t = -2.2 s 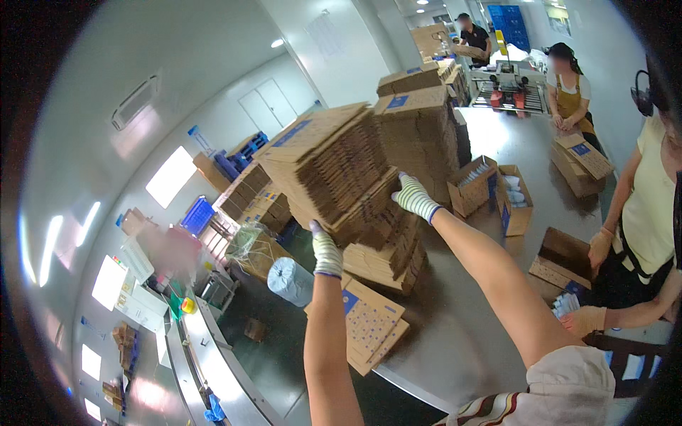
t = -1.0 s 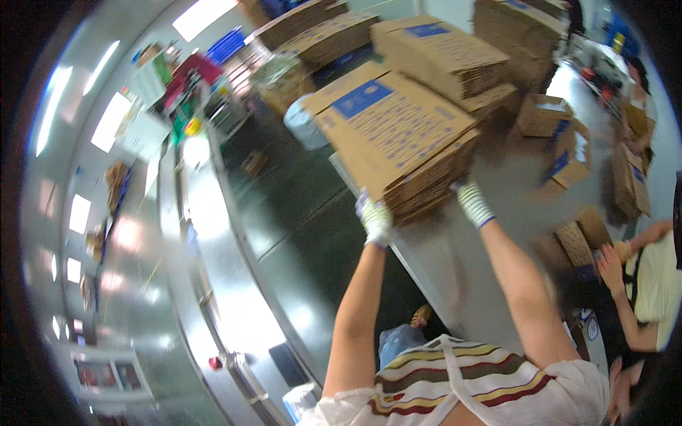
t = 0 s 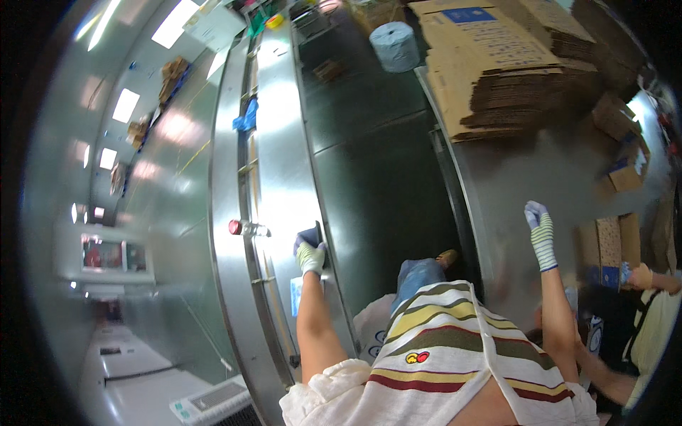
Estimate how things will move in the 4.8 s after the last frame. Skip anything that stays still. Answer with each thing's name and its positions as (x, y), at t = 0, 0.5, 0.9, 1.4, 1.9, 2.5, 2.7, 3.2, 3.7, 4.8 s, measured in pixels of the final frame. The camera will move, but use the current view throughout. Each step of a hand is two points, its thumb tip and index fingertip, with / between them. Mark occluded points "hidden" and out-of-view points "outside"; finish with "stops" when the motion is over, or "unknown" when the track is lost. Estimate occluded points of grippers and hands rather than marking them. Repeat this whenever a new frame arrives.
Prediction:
brown cardboard box with blue label: hidden (477, 38) (480, 43) (472, 223) (514, 240) (516, 245) (530, 244) (522, 253) (560, 232) (554, 228)
left hand: (323, 246)/(301, 240) (313, 238)/(303, 238) (403, 246)/(398, 225) (390, 181)/(372, 162) (490, 198)/(468, 177) (504, 202)/(484, 187) (515, 219)/(504, 197) (517, 247)/(511, 240) (543, 238)/(543, 224) (507, 254)/(532, 251)
right hand: (528, 212)/(528, 202) (489, 97)/(478, 63) (503, 81)/(485, 64) (565, 262)/(571, 248) (582, 262)/(584, 249) (575, 272)/(579, 259) (554, 273)/(566, 256) (538, 263)/(542, 257) (562, 274)/(577, 272) (543, 263)/(559, 259)

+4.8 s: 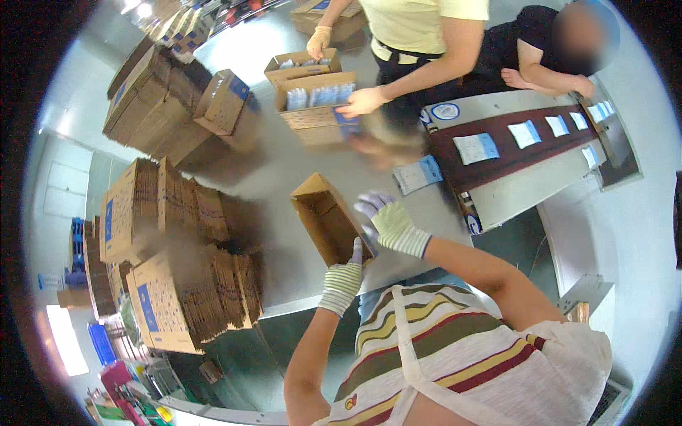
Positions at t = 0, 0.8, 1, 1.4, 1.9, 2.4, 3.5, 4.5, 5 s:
brown cardboard box with blue label: (330, 222) (332, 245) (330, 248) (330, 247) (328, 249) (324, 234) (328, 240) (332, 249) (335, 247)
bunch of white and blue packets: (417, 175) (417, 175) (417, 175) (417, 175) (413, 214) (350, 249) hidden hidden hidden
bunch of white and blue packets: hidden hidden hidden hidden hidden hidden (424, 172) (428, 171) (419, 230)
left hand: (363, 266)/(359, 237) (376, 272)/(358, 250) (377, 272)/(357, 251) (376, 272)/(357, 247) (379, 271)/(363, 251) (385, 264)/(381, 259) (375, 254)/(368, 255) (374, 263)/(364, 260) (373, 263)/(365, 261)
right hand: (370, 226)/(365, 204) (425, 169)/(421, 161) (426, 150)/(422, 143) (426, 153)/(418, 144) (420, 221)/(409, 202) (364, 250)/(351, 246) (384, 262)/(360, 238) (434, 163)/(423, 152) (419, 229)/(416, 220)

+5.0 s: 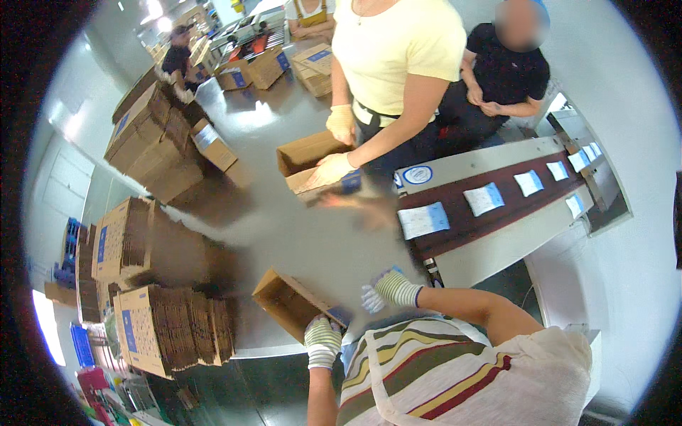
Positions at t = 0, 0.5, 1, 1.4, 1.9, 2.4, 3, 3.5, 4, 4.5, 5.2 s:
brown cardboard box with blue label: (297, 306) (286, 294) (280, 307) (299, 315) (296, 310) (300, 316) (296, 316) (298, 317) (308, 315) (297, 305) (230, 150)
bunch of white and blue packets: (377, 295) (291, 315) (295, 313) (319, 322) hidden hidden hidden hidden hidden hidden hidden
bunch of white and blue packets: hidden hidden hidden (384, 239) (384, 239) (384, 239) (367, 276) (350, 291) (270, 312) (288, 304) (211, 157)
left hand: (333, 323)/(326, 320) (339, 318)/(329, 310) (333, 321)/(330, 319) (303, 296)/(299, 293) (324, 319)/(312, 309) (326, 321)/(311, 307) (326, 320)/(313, 307) (328, 318)/(314, 305) (337, 309)/(317, 292) (336, 304)/(321, 298) (230, 336)/(217, 321)
right hand: (381, 291)/(379, 282) (302, 318)/(292, 300) (310, 301)/(305, 294) (331, 338)/(308, 297) (341, 344)/(323, 302) (404, 224)/(402, 207) (380, 274)/(375, 260) (365, 293)/(359, 275) (294, 301)/(280, 280) (342, 342)/(326, 334) (237, 203)/(227, 177)

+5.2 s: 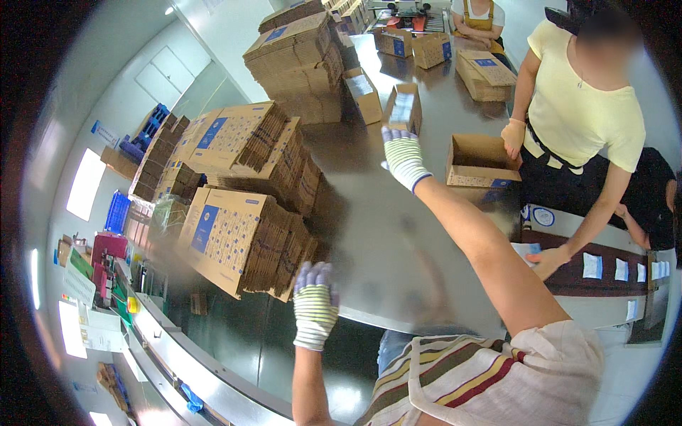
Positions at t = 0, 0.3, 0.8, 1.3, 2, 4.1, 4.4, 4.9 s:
brown cardboard box with blue label: (403, 111) (406, 58) stops
brown cardboard box with blue label: (218, 236) (218, 236) (217, 246) (417, 320) (424, 292) (395, 290) (391, 298) (416, 273)
bunch of white and blue packets: (402, 109) (399, 54) hidden hidden hidden hidden hidden hidden
left hand: (333, 283)/(330, 263) (267, 217)/(254, 190) (268, 237)/(261, 212) (346, 377)/(336, 356) (388, 318)/(371, 304) (391, 294)/(380, 294) (412, 316)/(401, 294) (411, 303)/(401, 288)
right hand: (389, 161)/(391, 133) (412, 283)/(406, 262) (442, 315)/(441, 295) (485, 240)/(480, 217) (446, 274)/(457, 249) (421, 290)/(424, 276) (422, 291)/(424, 275) (447, 291)/(463, 262)

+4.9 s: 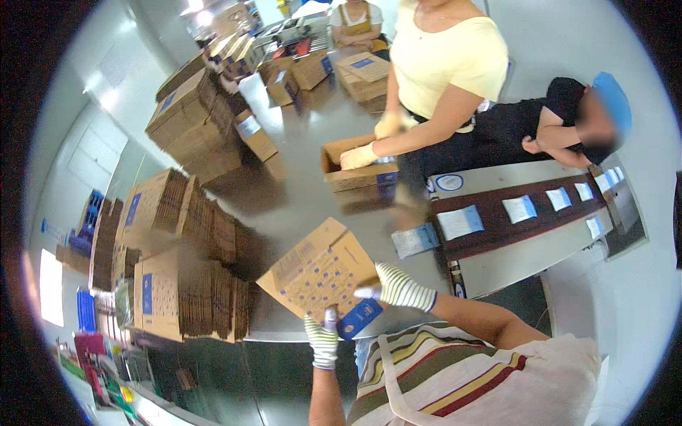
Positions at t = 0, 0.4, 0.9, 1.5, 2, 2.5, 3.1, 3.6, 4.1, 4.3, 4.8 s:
brown cardboard box with blue label: (323, 279) (339, 303) (341, 296) (328, 287) (326, 288) (325, 287) (321, 284) stops
bunch of white and blue packets: hidden hidden hidden hidden hidden (417, 237) (417, 237) (417, 237) (417, 237) (418, 237) (405, 286)
left hand: (330, 308)/(320, 298) (356, 330)/(358, 321) (332, 345)/(333, 328) (353, 336)/(346, 336) (352, 334)/(345, 336) (354, 332)/(346, 334) (345, 333)/(342, 327) (352, 332)/(344, 330) (352, 331)/(345, 330) (351, 330)/(344, 328) (355, 324)/(348, 320)
right hand: (360, 287)/(369, 255) (348, 320)/(344, 312) (340, 326)/(349, 309) (338, 339)/(332, 324) (339, 338)/(331, 324) (335, 337)/(330, 322) (327, 333)/(332, 320) (380, 273)/(381, 267) (480, 213)/(468, 208) (431, 225)/(424, 220) (410, 289)/(407, 279)

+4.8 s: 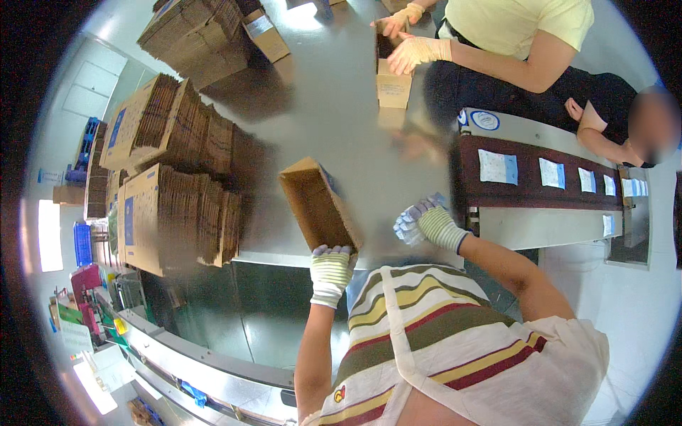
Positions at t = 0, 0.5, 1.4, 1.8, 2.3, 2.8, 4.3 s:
brown cardboard box with blue label: (320, 209) (325, 199) (338, 212) (330, 207) (331, 211) (330, 211) (336, 220)
bunch of white and blue packets: (416, 222) (336, 228) (360, 256) hidden hidden hidden hidden
bunch of white and blue packets: hidden hidden (432, 171) (432, 171) (432, 171) (433, 170) (346, 224)
left hand: (355, 256)/(348, 251) (371, 259)/(370, 242) (360, 237)/(358, 231) (369, 244)/(361, 235) (363, 244)/(357, 234) (363, 246)/(356, 234) (334, 189)/(331, 186)
right hand: (418, 225)/(417, 212) (344, 242)/(328, 221) (376, 254)/(357, 229) (372, 261)/(356, 213) (460, 162)/(463, 141) (436, 163)/(426, 152) (354, 233)/(342, 197)

